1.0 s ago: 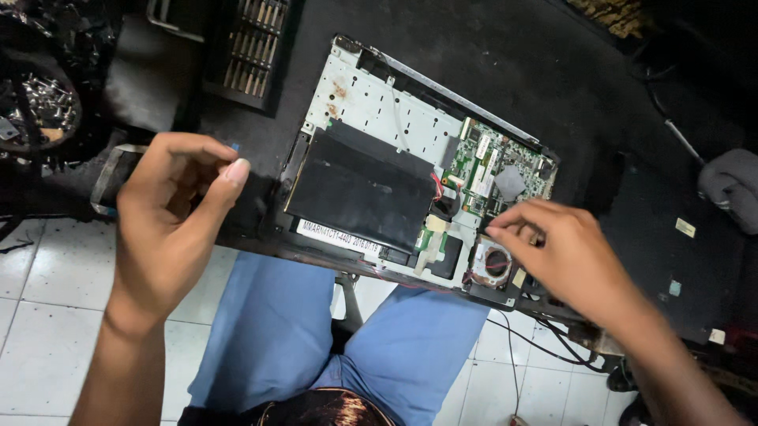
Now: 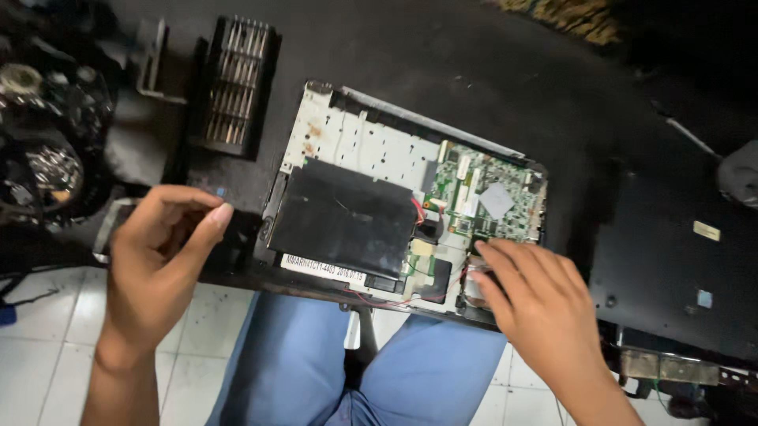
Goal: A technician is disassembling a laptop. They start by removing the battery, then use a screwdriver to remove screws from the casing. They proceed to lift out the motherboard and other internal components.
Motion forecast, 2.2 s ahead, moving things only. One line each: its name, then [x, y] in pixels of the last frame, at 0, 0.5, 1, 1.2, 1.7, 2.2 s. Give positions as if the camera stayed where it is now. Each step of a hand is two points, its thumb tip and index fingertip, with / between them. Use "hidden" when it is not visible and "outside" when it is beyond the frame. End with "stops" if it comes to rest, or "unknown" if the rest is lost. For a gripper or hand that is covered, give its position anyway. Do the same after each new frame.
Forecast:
thin red and black wire: [409, 304] [413, 299] [403, 303] [396, 306] [392, 304] [407, 314]
left hand: [223, 213]/[218, 211] [224, 216]/[218, 215] [223, 217]/[217, 213] [224, 215]/[221, 214] [325, 255]/[338, 198] [307, 298]/[318, 222]
right hand: [478, 279]/[482, 247] [474, 266]/[467, 234] [428, 301]/[423, 277] [424, 287]/[428, 277] [445, 293]/[428, 276] [475, 366]/[464, 344]

